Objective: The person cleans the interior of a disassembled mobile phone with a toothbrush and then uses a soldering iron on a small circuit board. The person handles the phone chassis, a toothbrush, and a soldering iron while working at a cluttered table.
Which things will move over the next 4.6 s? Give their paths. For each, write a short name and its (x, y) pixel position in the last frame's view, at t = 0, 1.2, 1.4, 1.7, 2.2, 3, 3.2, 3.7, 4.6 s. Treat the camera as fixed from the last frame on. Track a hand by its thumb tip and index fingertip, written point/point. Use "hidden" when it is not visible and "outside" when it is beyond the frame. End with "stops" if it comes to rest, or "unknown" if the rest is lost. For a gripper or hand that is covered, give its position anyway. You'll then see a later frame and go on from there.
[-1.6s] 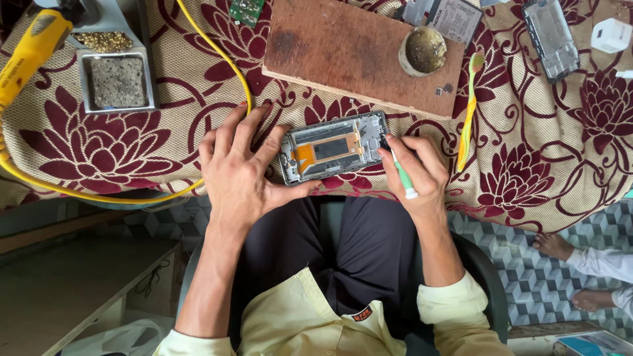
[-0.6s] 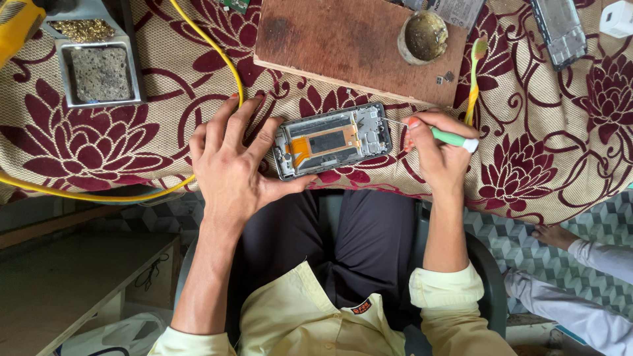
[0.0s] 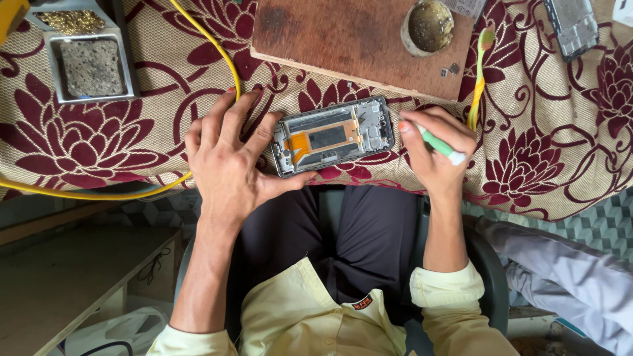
green and white screwdriver: (431, 139) (433, 144) (432, 145) (433, 144) (433, 143) (427, 146) (434, 144) (422, 144) (397, 165)
right hand: (406, 120)/(406, 111) (407, 124)/(406, 117) (407, 125)/(406, 118) (408, 124)/(406, 119) (409, 124)/(407, 119) (404, 124)/(405, 119) (408, 124)/(408, 121) (403, 123)/(403, 117) (386, 132)/(388, 124)

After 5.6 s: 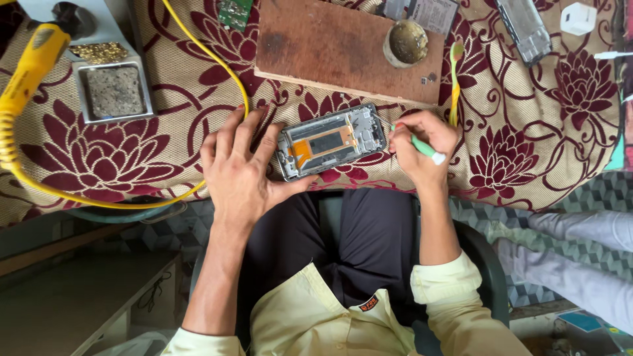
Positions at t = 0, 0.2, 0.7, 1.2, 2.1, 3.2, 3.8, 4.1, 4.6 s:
green and white screwdriver: (417, 144) (411, 152) (421, 136) (424, 109) (421, 126) (435, 127) (403, 139) (405, 138) (399, 139)
left hand: (317, 180)/(275, 125) (314, 179)/(275, 126) (316, 177)/(274, 126) (320, 171)/(273, 124) (316, 173)/(275, 126) (317, 176)/(274, 126) (355, 202)/(293, 140) (337, 198)/(309, 136) (340, 193)/(309, 133)
right hand: (403, 127)/(400, 124) (400, 131)/(397, 130) (407, 123)/(392, 125) (409, 104)/(396, 114) (408, 112)/(394, 122) (416, 115)/(405, 120) (385, 131)/(395, 121) (383, 125)/(391, 121) (378, 123)/(385, 123)

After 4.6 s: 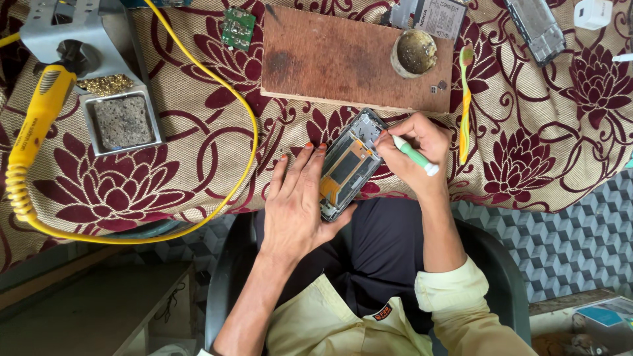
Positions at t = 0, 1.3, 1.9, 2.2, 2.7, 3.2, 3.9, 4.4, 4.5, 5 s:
disassembled phone chassis: (349, 164) (348, 165) (349, 165) (349, 165) (350, 165) (331, 163) (346, 174) (327, 159) stops
green and white screwdriver: (408, 150) (409, 153) (412, 151) (411, 149) (427, 146) (447, 129) (439, 123) (438, 127) (437, 127) (429, 129)
left hand: (351, 208)/(318, 151) (351, 207)/(319, 151) (348, 203)/(320, 152) (348, 202)/(319, 152) (340, 204)/(321, 155) (318, 203)/(309, 141) (341, 188)/(337, 162) (336, 188)/(327, 162) stops
right hand: (386, 135)/(394, 135) (385, 135)/(391, 134) (387, 135)/(396, 136) (387, 133)/(392, 135) (405, 118)/(414, 102) (419, 115)/(426, 108) (424, 136)/(472, 89) (423, 143)/(468, 95) (420, 143)/(468, 97) (408, 153)/(459, 105)

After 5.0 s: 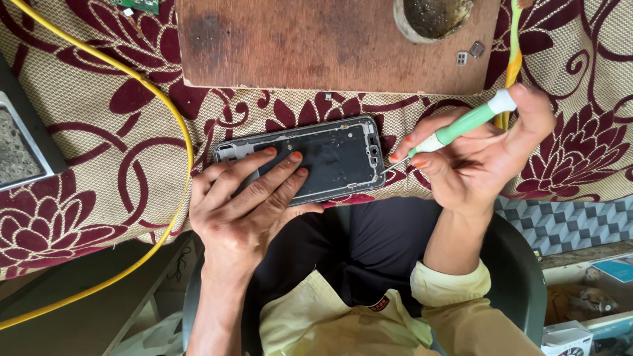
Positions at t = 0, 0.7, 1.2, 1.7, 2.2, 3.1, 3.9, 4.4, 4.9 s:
disassembled phone chassis: (301, 164) (304, 171) (304, 185) (314, 184) (311, 181) (311, 183) (306, 185) (300, 185) (308, 185)
green and white screwdriver: (456, 130) (469, 118) (477, 119) (455, 132) (446, 124) (456, 107) (414, 149) (390, 134) (481, 118)
left hand: (317, 207)/(301, 171) (319, 210)/(295, 177) (308, 167)/(270, 179) (316, 161)/(277, 172) (316, 159)/(274, 184) (317, 161)/(277, 177) (313, 159)/(275, 181) (312, 159)/(273, 177) (315, 169)/(276, 172)
right hand: (420, 159)/(512, 96) (428, 137)/(515, 80) (451, 112)/(518, 90) (412, 127)/(501, 117) (402, 118)/(487, 109) (416, 106)/(499, 79) (378, 136)/(381, 127) (384, 132)/(388, 119) (445, 105)/(445, 103)

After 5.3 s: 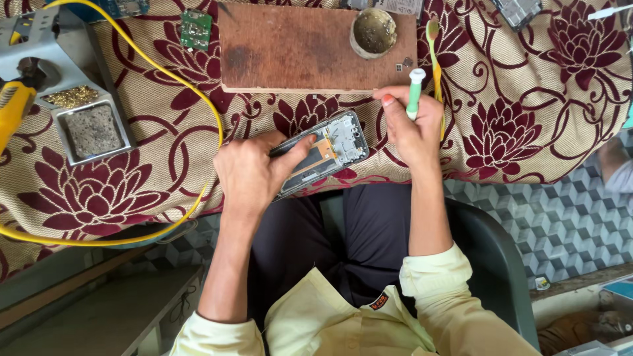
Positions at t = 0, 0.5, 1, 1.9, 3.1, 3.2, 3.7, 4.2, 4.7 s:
disassembled phone chassis: (313, 155) (313, 155) (312, 156) (311, 157) (305, 147) stops
green and white screwdriver: (413, 97) (424, 89) (435, 91) (427, 85) (396, 102) (394, 99) (425, 100) (391, 121) (391, 123)
left hand: (311, 142)/(281, 152) (310, 141)/(281, 152) (307, 141)/(277, 155) (307, 143)/(278, 153) (272, 146)/(264, 113) (273, 144)/(258, 108) (301, 182)/(240, 120) (304, 180)/(241, 136) (299, 176)/(238, 141)
right hand: (385, 101)/(378, 98) (392, 95)/(394, 102) (413, 101)/(392, 79) (403, 95)/(397, 94) (360, 123)/(363, 100) (359, 121)/(363, 99) (427, 95)/(413, 101) (382, 131)/(373, 119) (378, 130)/(405, 110)

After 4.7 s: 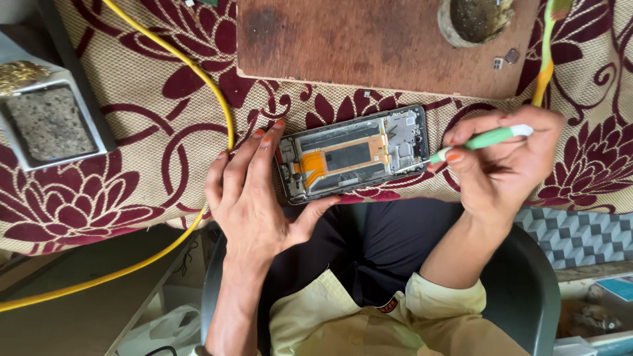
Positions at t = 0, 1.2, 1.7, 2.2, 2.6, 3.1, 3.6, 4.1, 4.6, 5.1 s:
disassembled phone chassis: (352, 154) (359, 153) (355, 144) (354, 142) (353, 147) (353, 145) (355, 144) (356, 142) (361, 145) (359, 148)
green and white screwdriver: (477, 142) (451, 168) (466, 164) (450, 158) (448, 156) (440, 160) (462, 159) (455, 154) (454, 158) (434, 192)
left hand: (338, 193)/(264, 139) (346, 187)/(289, 133) (375, 179)/(378, 170) (356, 167)/(366, 154) (339, 137)/(346, 137) (370, 164)/(368, 154) (365, 172)/(360, 169) (363, 171)/(357, 173) (355, 169)/(355, 175) (355, 173)/(349, 180)
right hand: (455, 149)/(502, 127) (431, 178)/(443, 162) (443, 157)/(461, 159) (433, 148)/(461, 164) (432, 150)/(458, 158) (425, 157)/(452, 163) (451, 149)/(475, 146) (450, 140)/(476, 149) (448, 153)/(474, 157) (422, 177)/(404, 159)

